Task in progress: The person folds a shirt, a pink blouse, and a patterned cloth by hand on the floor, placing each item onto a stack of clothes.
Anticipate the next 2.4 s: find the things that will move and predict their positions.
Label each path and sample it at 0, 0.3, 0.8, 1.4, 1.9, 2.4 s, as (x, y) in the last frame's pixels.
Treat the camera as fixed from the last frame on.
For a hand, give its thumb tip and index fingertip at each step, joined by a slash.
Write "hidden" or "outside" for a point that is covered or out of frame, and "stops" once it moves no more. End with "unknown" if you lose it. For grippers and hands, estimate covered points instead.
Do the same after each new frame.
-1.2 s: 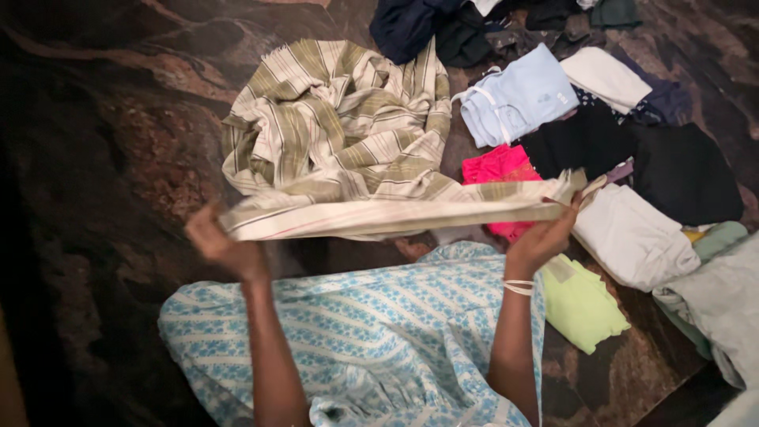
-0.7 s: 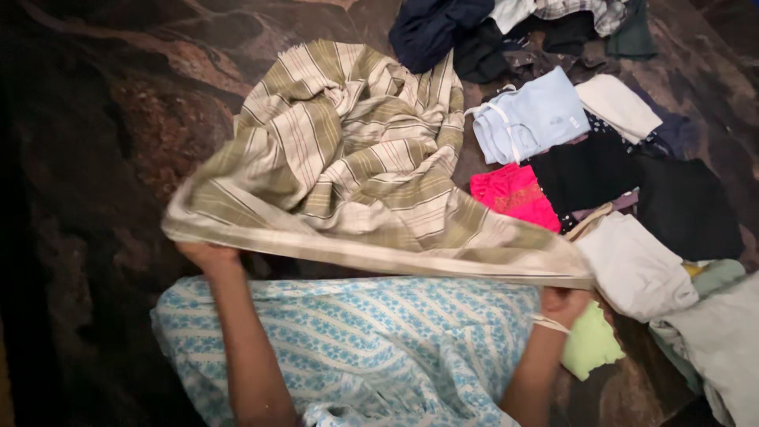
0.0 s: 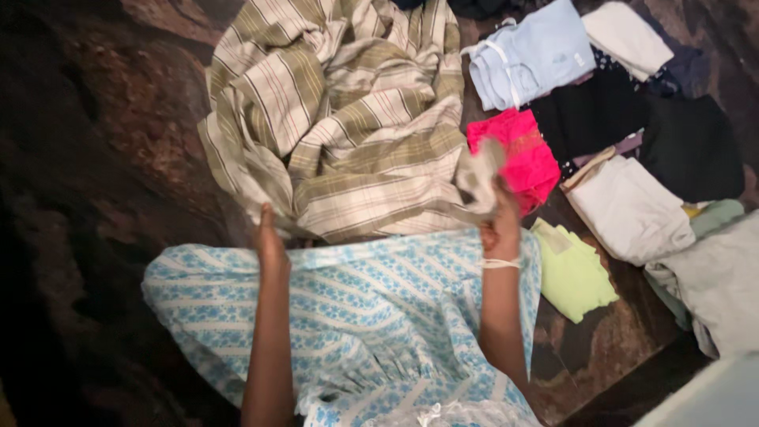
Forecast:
olive and cream plaid cloth: (338, 125) (341, 123) (315, 138) (334, 136) (330, 126) (331, 133)
left hand: (269, 207)/(275, 212) (348, 217)/(357, 218) (318, 223)/(335, 210) (381, 228)/(383, 208) (353, 216)/(376, 206) (322, 219)/(330, 208)
right hand: (497, 186)/(490, 178) (384, 208)/(384, 200) (369, 230)/(373, 222) (402, 214)/(393, 208) (391, 226)/(398, 212) (402, 219)/(400, 220)

